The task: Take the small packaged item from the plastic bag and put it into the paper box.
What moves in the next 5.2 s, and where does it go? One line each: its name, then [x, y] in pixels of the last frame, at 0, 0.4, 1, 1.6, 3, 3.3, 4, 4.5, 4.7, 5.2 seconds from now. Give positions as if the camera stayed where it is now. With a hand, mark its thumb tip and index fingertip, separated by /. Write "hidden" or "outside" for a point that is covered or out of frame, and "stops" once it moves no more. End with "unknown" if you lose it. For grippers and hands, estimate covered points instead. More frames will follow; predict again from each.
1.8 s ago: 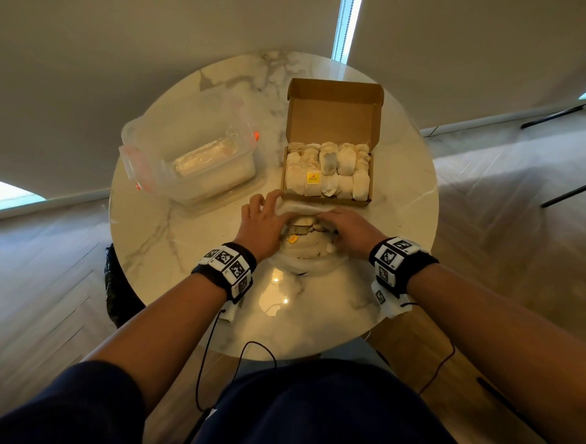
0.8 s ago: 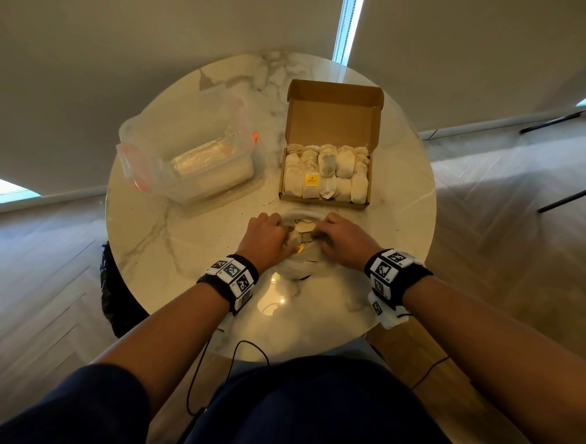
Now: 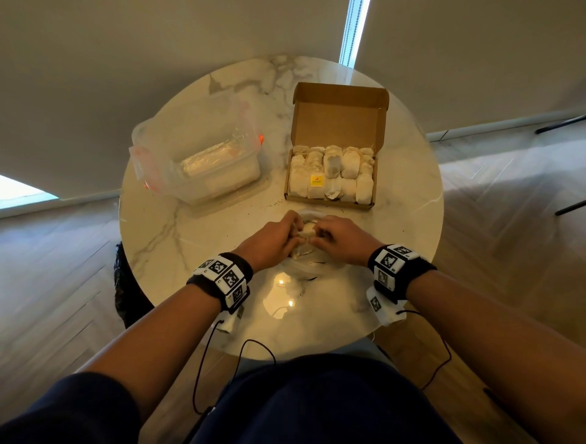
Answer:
clear plastic bag: [309, 252] [315, 252] [315, 246] [311, 247] [318, 244] [321, 246] stops
tea bag with yellow tag: [309, 231] [315, 237] [316, 230] [315, 233] [333, 234] [336, 235] [328, 232] [329, 230] [329, 232] [329, 216]
left hand: [301, 238]/[301, 230] [305, 242]/[313, 232] [304, 237]/[310, 237] [288, 248]/[297, 243] [310, 251]/[316, 249] [319, 257]/[320, 255] [319, 252]/[314, 244] [322, 244]/[316, 239] [320, 237]/[323, 234] [321, 212]/[321, 209]
right hand: [312, 242]/[319, 242] [320, 226]/[328, 239] [320, 229]/[325, 232] [326, 230]/[332, 232] [339, 230]/[343, 235] [339, 230]/[343, 235] [335, 230]/[337, 232] [335, 227]/[336, 230] [334, 228]/[331, 229] [336, 221]/[330, 212]

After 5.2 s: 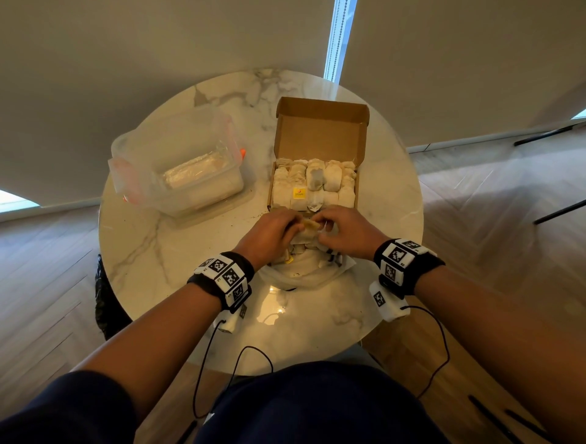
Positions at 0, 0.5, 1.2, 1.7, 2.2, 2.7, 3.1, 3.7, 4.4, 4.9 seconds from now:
clear plastic bag: [307, 262] [307, 262] [307, 262] [307, 262] [296, 261] [295, 263] [295, 261] [294, 257] stops
tea bag with yellow tag: [309, 230] [339, 187] [345, 185] stops
white tea bag: hidden hidden hidden hidden hidden [297, 247] [300, 244] [306, 245] [310, 245] [312, 244]
left hand: [302, 226]/[302, 223] [306, 215]/[308, 210] [312, 217]/[314, 214] [287, 247]/[297, 241] [282, 252]/[287, 246] [293, 242]/[289, 241] [296, 240]/[290, 239] [280, 250]/[289, 239] [288, 237]/[286, 229] [287, 238]/[282, 232]
right hand: [317, 234]/[311, 225] [345, 181]/[347, 182] [339, 190]/[344, 182] [315, 222]/[312, 222] [312, 255]/[309, 256] [300, 247]/[305, 249] [305, 247]/[316, 248] [314, 249]/[324, 247] [320, 248]/[315, 242] [320, 247]/[318, 238]

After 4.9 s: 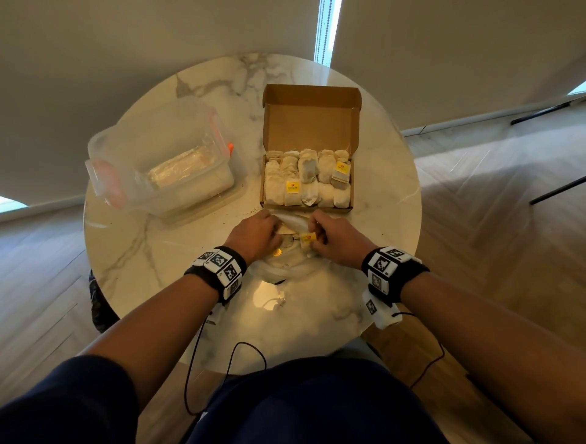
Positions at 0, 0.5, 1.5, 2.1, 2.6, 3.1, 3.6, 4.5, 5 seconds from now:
clear plastic bag: [291, 249] [293, 251] [293, 251] [293, 251] [293, 251] [293, 251] [289, 252] [288, 260] [287, 257]
white tea bag: [308, 241] [307, 238] [295, 232] [298, 187] [287, 166] stops
left hand: [282, 234]/[276, 228] [285, 228]/[281, 228] [291, 228]/[293, 216] [284, 200]/[284, 196] [280, 210]/[284, 204] [278, 212]/[282, 205] [267, 255]/[273, 244] [290, 246]/[285, 233] [287, 257]/[299, 246]
right hand: [316, 243]/[314, 234] [317, 238]/[314, 230] [302, 240]/[304, 221] [297, 177]/[308, 168] [292, 163]/[294, 159] [288, 169]/[292, 163] [302, 235]/[298, 235] [291, 258]/[295, 234] [302, 239]/[306, 229]

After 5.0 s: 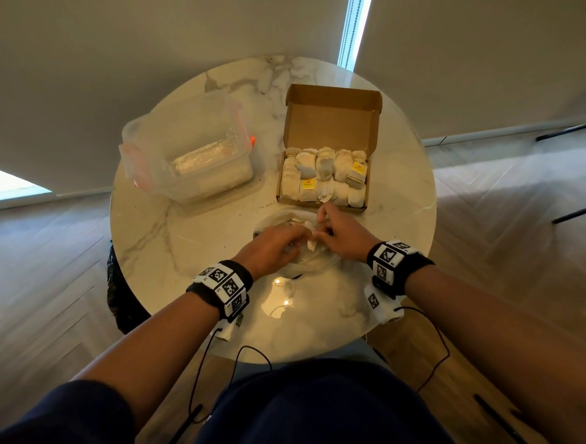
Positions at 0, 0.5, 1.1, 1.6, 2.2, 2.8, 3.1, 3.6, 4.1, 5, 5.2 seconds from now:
white tea bag: [311, 241] [306, 234] [316, 221] [324, 219] [324, 224] [307, 227] [304, 227] [308, 228] [308, 229] [312, 226] [313, 225]
left hand: [299, 250]/[311, 240] [303, 228]/[299, 226] [312, 244]/[315, 236] [320, 246]/[319, 231] [306, 228]/[310, 223] [296, 228]/[298, 226] [300, 224]/[298, 220] [281, 236]/[288, 228] [282, 233]/[282, 225] [297, 231]/[294, 224] [293, 221]/[292, 218]
right hand: [315, 234]/[320, 224] [309, 239]/[311, 231] [322, 217]/[325, 218] [328, 213]/[333, 216] [326, 219]/[327, 220] [311, 223]/[313, 226] [304, 226]/[310, 232] [313, 226]/[316, 230] [312, 227]/[317, 232] [315, 225]/[322, 231] [317, 223]/[322, 229]

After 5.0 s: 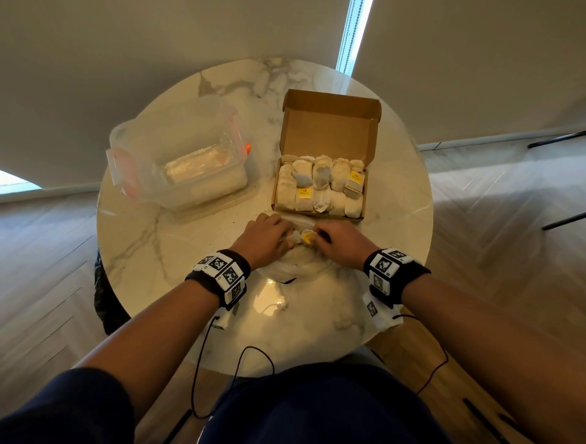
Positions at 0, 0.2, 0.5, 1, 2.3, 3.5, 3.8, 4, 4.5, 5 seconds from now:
white tea bag: [308, 237] [309, 236] [308, 235] [310, 238] [301, 190] [290, 175] [290, 169] stops
left hand: [292, 241]/[289, 233] [288, 232]/[287, 229] [287, 251]/[293, 236] [290, 253]/[292, 242] [291, 201]/[289, 193] [285, 211]/[290, 204] [277, 238]/[266, 223] [276, 246]/[272, 233] [274, 242]/[285, 223] [312, 242]/[311, 231]
right hand: [311, 236]/[318, 242] [313, 234]/[318, 240] [314, 234]/[318, 239] [316, 238]/[321, 245] [308, 178]/[312, 186] [298, 182]/[299, 172] [315, 234]/[313, 229] [328, 259]/[319, 241] [326, 257]/[318, 223] [326, 261]/[320, 239]

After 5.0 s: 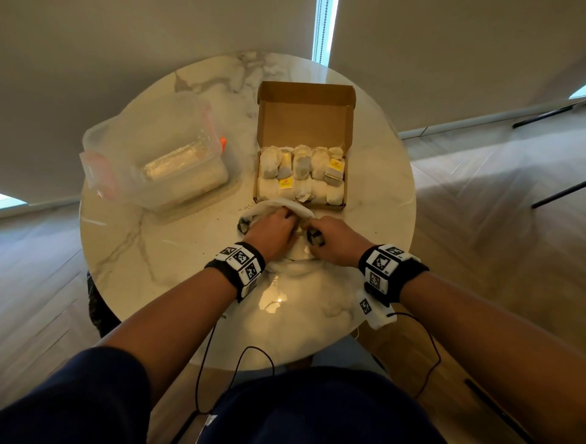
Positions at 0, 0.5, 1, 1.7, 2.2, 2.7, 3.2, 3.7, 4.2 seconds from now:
white tea bag: hidden [301, 232] [290, 240] [291, 237] [300, 227] [287, 230] [287, 224] [305, 183] [314, 182]
left hand: [297, 232]/[296, 222] [293, 242]/[297, 234] [282, 240]/[280, 226] [282, 233]/[286, 229] [291, 238]/[291, 235] [283, 226]/[288, 210] [286, 214]/[289, 209] [294, 189]/[295, 180] [292, 200]/[295, 190]
right hand: [311, 249]/[304, 228] [318, 242]/[310, 226] [302, 234]/[296, 231] [300, 230]/[305, 234] [307, 225]/[312, 230] [299, 227]/[299, 229] [284, 229]/[294, 232] [311, 177]/[318, 187] [313, 188]/[317, 177]

